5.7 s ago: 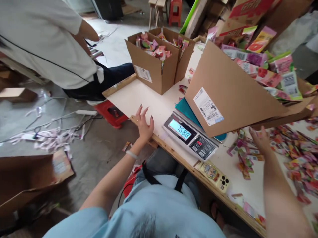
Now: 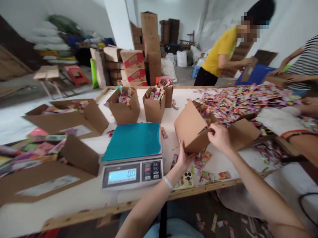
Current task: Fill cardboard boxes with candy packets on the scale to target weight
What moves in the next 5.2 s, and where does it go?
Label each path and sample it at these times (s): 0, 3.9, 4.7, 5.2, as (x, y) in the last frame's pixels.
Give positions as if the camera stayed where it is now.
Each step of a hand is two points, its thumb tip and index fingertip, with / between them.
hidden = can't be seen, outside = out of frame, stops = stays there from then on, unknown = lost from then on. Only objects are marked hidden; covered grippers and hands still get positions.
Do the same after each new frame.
cardboard box of candy: (195, 126) outside (44, 157) (44, 157)
left hand: (182, 142)/(186, 145) outside (76, 142)/(78, 137) (106, 116)/(111, 117)
right hand: (211, 132)/(211, 133) (55, 162)/(57, 160) (119, 101)/(123, 101) (117, 92)/(122, 95)

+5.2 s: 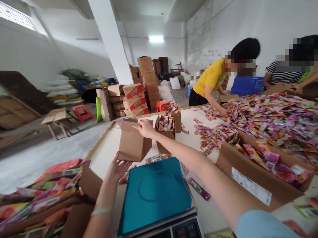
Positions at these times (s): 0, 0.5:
cardboard box of candy: (134, 139) (152, 172)
left hand: (121, 156)/(126, 156) (132, 215)/(153, 211)
right hand: (134, 128)/(138, 130) (169, 175)/(166, 167)

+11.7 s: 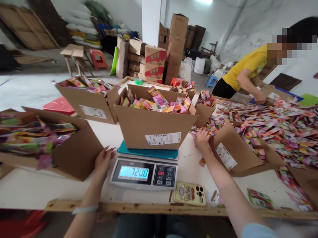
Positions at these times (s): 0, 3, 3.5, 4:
handful of candy packets: (200, 132) (164, 81) (202, 145) (211, 143)
left hand: (112, 150)/(111, 146) (115, 155)/(115, 149) stops
right hand: (193, 134)/(202, 129) (168, 86)/(169, 64) (196, 138)/(204, 134) (205, 145)/(212, 133)

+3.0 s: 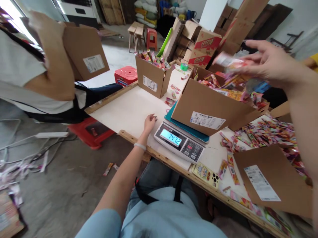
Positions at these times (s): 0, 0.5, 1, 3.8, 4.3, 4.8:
cardboard box of candy: (273, 180) (273, 180) (273, 180) (273, 180) (291, 196) (211, 103)
handful of candy packets: (233, 63) (234, 138) (246, 139) hidden hidden hidden
right hand: (239, 68)/(245, 47) (233, 129)/(240, 130) (240, 139)/(251, 132) (288, 173)/(308, 180) outside (244, 109)/(245, 105)

